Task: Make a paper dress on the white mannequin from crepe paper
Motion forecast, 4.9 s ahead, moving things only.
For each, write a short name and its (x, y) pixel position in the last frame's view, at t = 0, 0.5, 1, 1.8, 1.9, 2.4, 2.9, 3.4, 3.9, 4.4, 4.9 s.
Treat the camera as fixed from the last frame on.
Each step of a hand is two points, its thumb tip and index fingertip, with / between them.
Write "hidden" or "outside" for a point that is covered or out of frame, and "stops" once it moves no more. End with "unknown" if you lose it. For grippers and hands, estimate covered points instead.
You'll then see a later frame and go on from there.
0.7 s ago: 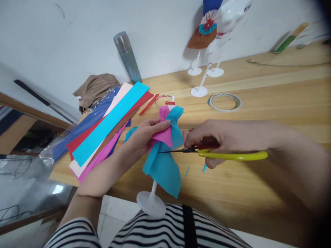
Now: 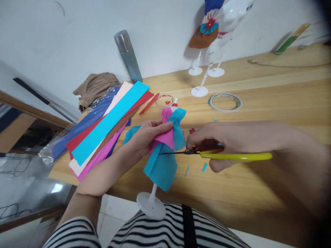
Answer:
white mannequin with pink and blue paper dress: (163, 143) (166, 142) (167, 143) (167, 144) (167, 144) (167, 143) (167, 143) (156, 130) (118, 99) (160, 121) (164, 125)
scissors with red and yellow handles: (208, 154) (203, 156) (198, 158) (197, 158) (197, 158) (193, 161) (192, 161) (196, 158) (177, 163) (182, 164) (182, 164)
left hand: (178, 121)/(175, 127) (180, 121)/(174, 128) (182, 123)/(176, 130) (181, 125)/(176, 132) (181, 125)/(175, 131) (181, 125)/(175, 131) (182, 126)/(176, 131) (163, 112)/(161, 117) (119, 82)/(124, 93) (166, 111)/(164, 113) (168, 115)/(171, 113)
right hand: (202, 174)/(192, 161) (194, 171)/(194, 161) (195, 170)/(193, 162) (186, 173)/(190, 163) (186, 172)/(191, 162) (190, 175)/(197, 162) (187, 173)/(197, 163) (189, 170)/(187, 165) (186, 169)/(173, 164) (167, 116)/(161, 109) (162, 118)/(169, 116)

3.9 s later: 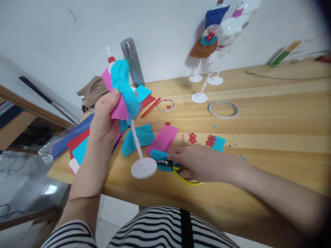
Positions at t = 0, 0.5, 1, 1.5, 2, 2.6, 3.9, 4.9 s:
white mannequin with pink and blue paper dress: (125, 102) (163, 125) (167, 128) (162, 131) (165, 136) (168, 134) (169, 138) (178, 145)
scissors with red and yellow handles: (177, 166) (184, 165) stops
left hand: (127, 87)/(130, 97) (170, 115)/(167, 117) (171, 119)/(173, 118) (160, 128)/(165, 126) (160, 137)/(168, 127) (167, 133)/(167, 130) (168, 140)/(170, 134) (183, 148)/(179, 144)
right hand: (186, 172)/(173, 167) (170, 120)/(165, 113) (166, 121)/(173, 120) (169, 133)/(178, 138) (175, 134)/(180, 141) (174, 129)/(183, 137) (178, 123)/(188, 131) (195, 109)/(197, 123)

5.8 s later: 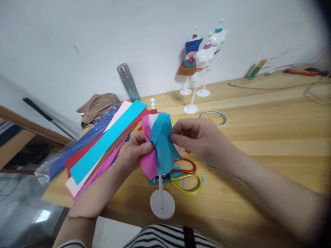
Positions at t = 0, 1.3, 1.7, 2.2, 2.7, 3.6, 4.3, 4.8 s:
white mannequin with pink and blue paper dress: (158, 149) (159, 159) (161, 153) (165, 151) (165, 151) (165, 153) (164, 150) (164, 149)
left hand: (154, 143)/(158, 144) (153, 161)/(156, 160) (159, 150)/(161, 149) (169, 145)/(167, 145) (160, 139)/(165, 146) (165, 146)/(166, 149) (167, 143)/(168, 145) (167, 141)/(167, 143)
right hand: (162, 138)/(174, 143) (158, 155)/(184, 149) (167, 144)/(177, 149) (162, 139)/(175, 143) (164, 137)/(179, 141) (163, 138)/(176, 143) (160, 133)/(181, 141) (163, 144)/(173, 142)

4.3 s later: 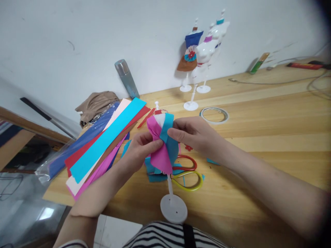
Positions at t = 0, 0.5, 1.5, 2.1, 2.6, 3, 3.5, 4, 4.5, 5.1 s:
white mannequin with pink and blue paper dress: (164, 148) (163, 147) (158, 145) (144, 147) (146, 155) (140, 158) (136, 155) (133, 153) (131, 150) (142, 151)
wide blue crepe paper piece: (125, 164) (125, 164) (125, 164) (125, 164) (125, 164) (125, 164) (125, 164) (134, 134) (161, 114) (172, 113)
left hand: (166, 140)/(168, 142) (166, 139)/(167, 140) (163, 135)/(162, 139) (146, 140)/(148, 142) (153, 147)/(151, 148) (149, 150)/(151, 152) unknown
right hand: (160, 131)/(181, 139) (163, 142)/(172, 140) (162, 149)/(169, 139) (172, 134)/(175, 135) (184, 133)/(186, 137) (170, 122)/(169, 126) (147, 126)/(144, 129) (150, 129)/(150, 132) (168, 125)/(163, 119) (156, 148)/(142, 141)

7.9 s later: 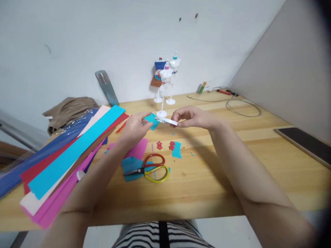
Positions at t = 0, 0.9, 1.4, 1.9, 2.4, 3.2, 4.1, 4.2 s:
white tape roll: (167, 121) (153, 124) (152, 119) (151, 117) (152, 118) (154, 120) stops
red paper flower: (172, 145) (172, 145) (172, 145) (172, 145) (169, 149) (164, 150) stops
tiny blue paper scrap: hidden (175, 112) (176, 138) hidden hidden hidden hidden hidden
left hand: (151, 126)/(154, 121) (156, 131)/(153, 133) (151, 122)/(148, 123) (149, 117)/(147, 121) (150, 118)/(148, 123) (152, 122)/(150, 124) stops
right hand: (176, 129)/(175, 128) (175, 111)/(173, 122) (179, 134)/(180, 136) (176, 145)/(176, 145) (172, 144)/(170, 145) (168, 143)/(170, 144) (167, 139)/(167, 142) (172, 146)/(173, 146)

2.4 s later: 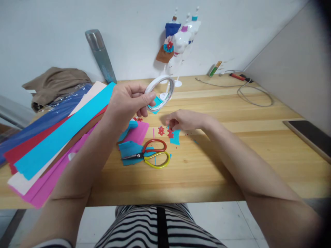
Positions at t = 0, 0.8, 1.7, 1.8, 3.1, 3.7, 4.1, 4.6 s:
white tape roll: (159, 93) (164, 94) (165, 94) (165, 94) (166, 95) (165, 95) (164, 96) (166, 98)
thin pink paper strip: (154, 132) (154, 132) (154, 132) (154, 132) hidden (181, 134) (179, 137) (179, 137)
left hand: (156, 93)/(152, 100) (159, 97)/(157, 101) (160, 97)/(158, 101) (160, 97)/(158, 101) (162, 97)/(160, 101) (161, 97)/(159, 101) (159, 97)/(157, 101) (161, 102)/(160, 105)
right hand: (174, 127)/(172, 128) (170, 127)/(173, 127) (169, 122)/(169, 125) (174, 130)/(175, 130) (152, 133)/(154, 138) (188, 129)/(184, 134) (186, 126)/(183, 130) (177, 110)/(177, 112)

